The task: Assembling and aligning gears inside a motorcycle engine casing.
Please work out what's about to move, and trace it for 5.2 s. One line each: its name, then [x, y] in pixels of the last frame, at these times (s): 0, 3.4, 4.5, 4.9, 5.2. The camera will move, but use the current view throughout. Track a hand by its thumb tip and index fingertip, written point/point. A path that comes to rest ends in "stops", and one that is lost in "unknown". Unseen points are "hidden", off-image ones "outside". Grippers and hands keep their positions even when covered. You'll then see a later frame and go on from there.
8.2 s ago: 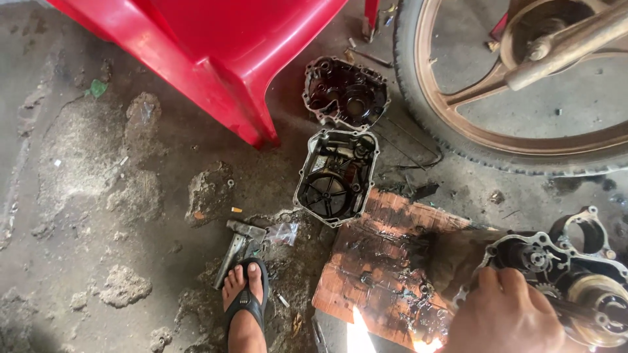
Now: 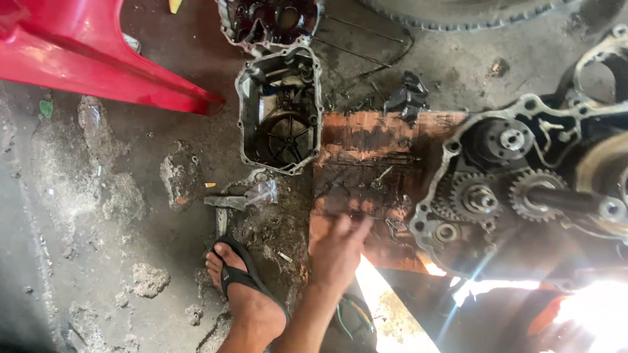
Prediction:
squarish grey engine cover with parts inside: [280, 111] [219, 176] [178, 159] stops
small metal shift fork: hidden hidden [297, 160] [328, 186] [360, 213]
left hand: [359, 237]/[367, 216] [251, 211]/[259, 215] [306, 165]/[305, 159] [504, 238]/[525, 206] [524, 268]/[521, 280]

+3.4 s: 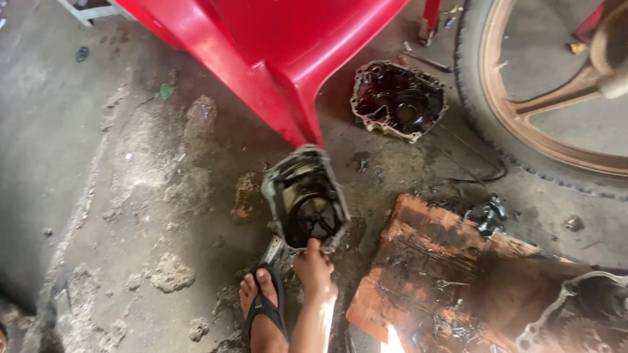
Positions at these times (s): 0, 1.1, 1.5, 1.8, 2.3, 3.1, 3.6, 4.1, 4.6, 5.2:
squarish grey engine cover with parts inside: [305, 199] [300, 177] stops
small metal shift fork: hidden [372, 218] [396, 255] [421, 293] outside hidden hidden hidden hidden hidden
left hand: [314, 241]/[319, 247] [378, 226]/[378, 221] outside outside outside outside outside outside outside outside

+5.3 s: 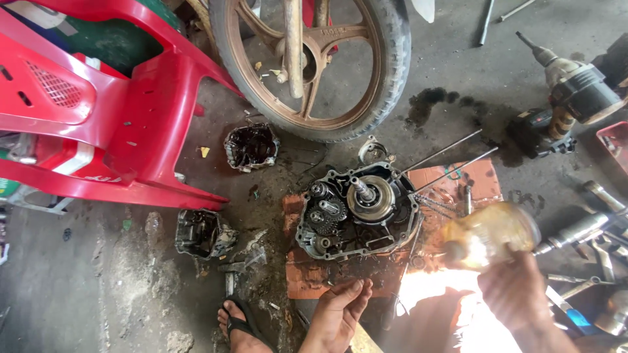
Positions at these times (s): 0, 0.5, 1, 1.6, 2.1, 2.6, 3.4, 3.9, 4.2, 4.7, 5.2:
plastic bottle of yellow oil: [488, 236] [521, 212] [531, 205] [531, 204] [526, 190] [558, 190] [556, 184] stops
small metal shift fork: hidden [307, 270] [315, 220] [316, 218] [305, 236] hidden hidden [313, 219] [319, 213] stops
left hand: [356, 288]/[359, 283] [330, 276]/[318, 266] [323, 226]/[319, 227] [326, 226]/[314, 230] [310, 243]/[312, 230] [407, 289]/[416, 271] [424, 296]/[416, 283] [316, 228]/[313, 233] [321, 220]/[311, 209] [333, 223]/[315, 216] [335, 227]/[315, 214]
right hand: [514, 249]/[504, 253] [549, 223]/[527, 228] [553, 216]/[534, 225] [556, 215]/[538, 224] [545, 198]/[537, 207] [579, 199]/[554, 204] [422, 275]/[393, 253] [382, 250]/[376, 229] [377, 256]/[371, 237] [361, 235]/[357, 210] [356, 222]/[348, 195]

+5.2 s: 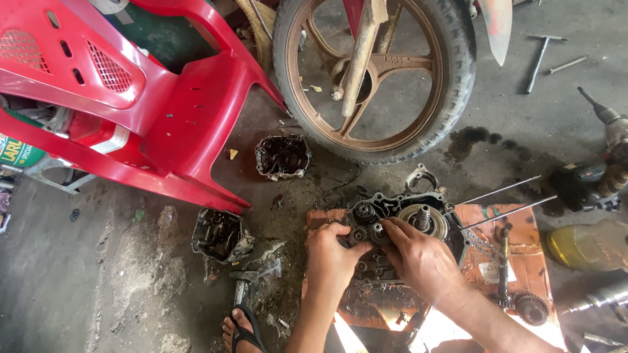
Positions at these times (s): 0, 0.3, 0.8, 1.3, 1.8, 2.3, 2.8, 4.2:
left hand: [368, 249]/[348, 232] [373, 248]/[349, 236] [366, 246]/[347, 229] [373, 246]/[348, 232] [382, 239]/[356, 235] [370, 255]/[352, 236] [318, 239]/[311, 228] [288, 221]/[309, 202]
right hand: [391, 247]/[387, 218] [389, 246]/[385, 216] [393, 250]/[380, 210] [395, 249]/[384, 207] [383, 245]/[368, 224] [375, 251]/[360, 229] [366, 242]/[353, 225] [371, 246]/[358, 232]

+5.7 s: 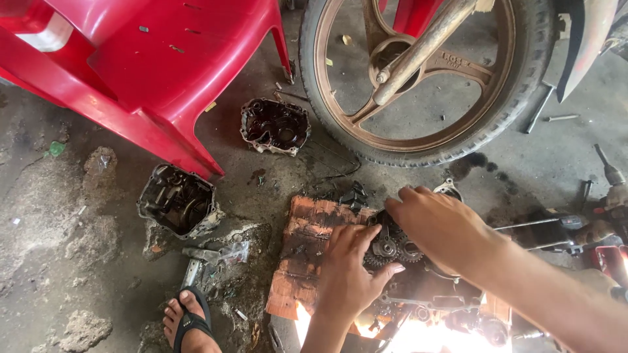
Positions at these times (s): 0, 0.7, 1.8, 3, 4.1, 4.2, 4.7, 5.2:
open engine crankcase with gears and long studs: [424, 257] [424, 257] [418, 250] [415, 252] [409, 248] [408, 248] [412, 253] [409, 254]
left hand: [402, 264]/[376, 226] [389, 246]/[366, 233] [375, 246]/[369, 242] [372, 243]/[373, 244] [326, 227]/[347, 229] [335, 232]/[356, 235] [349, 232]/[355, 241] [347, 231]/[354, 239]
right hand: [417, 223]/[400, 209] [395, 210]/[394, 211] [386, 211]/[390, 204] [484, 244]/[472, 219] [374, 250]/[380, 234] [377, 251]/[376, 237] [367, 242]/[377, 242] [366, 239]/[377, 241]

